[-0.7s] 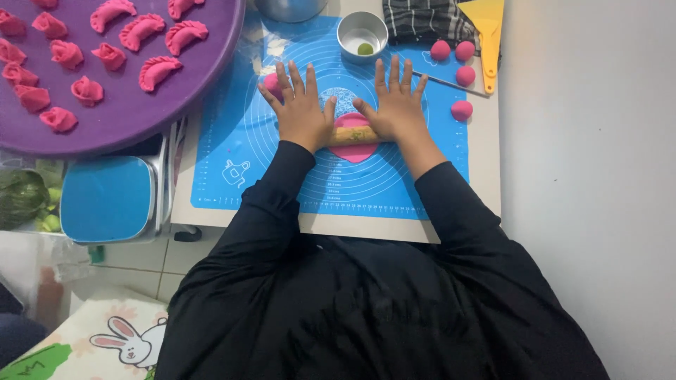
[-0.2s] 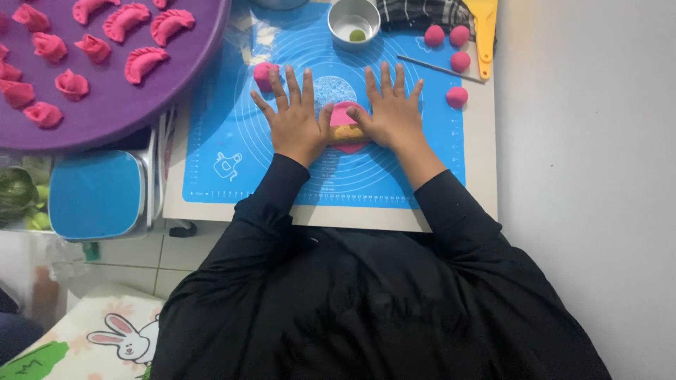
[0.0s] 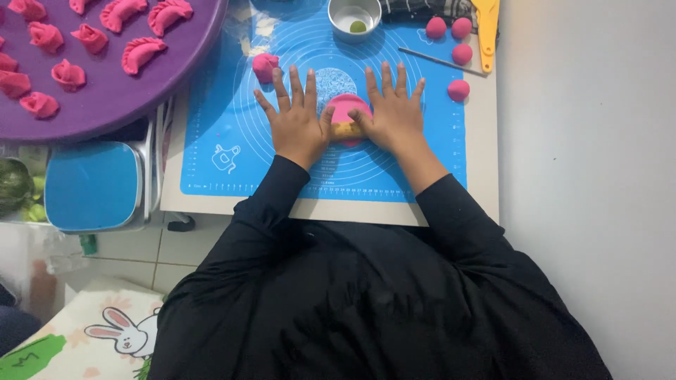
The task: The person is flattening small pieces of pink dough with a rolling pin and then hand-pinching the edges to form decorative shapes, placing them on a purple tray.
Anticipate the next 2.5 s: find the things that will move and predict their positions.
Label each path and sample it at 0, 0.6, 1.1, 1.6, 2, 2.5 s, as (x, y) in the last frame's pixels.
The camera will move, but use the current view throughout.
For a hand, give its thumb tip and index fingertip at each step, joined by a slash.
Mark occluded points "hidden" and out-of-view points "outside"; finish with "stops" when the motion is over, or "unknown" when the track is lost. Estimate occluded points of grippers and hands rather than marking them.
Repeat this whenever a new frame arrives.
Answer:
wooden rolling pin: (348, 131) (348, 138) (345, 96) (344, 102) (346, 115) (347, 136)
left hand: (334, 104)/(311, 70) (338, 118)/(317, 82) (332, 32)/outside (319, 39)/(277, 8) (327, 72)/(284, 43) (331, 131)/(311, 91)
right hand: (346, 112)/(368, 68) (352, 132)/(374, 82) (353, 46)/outside (351, 42)/outside (350, 78)/(376, 36) (356, 143)/(369, 97)

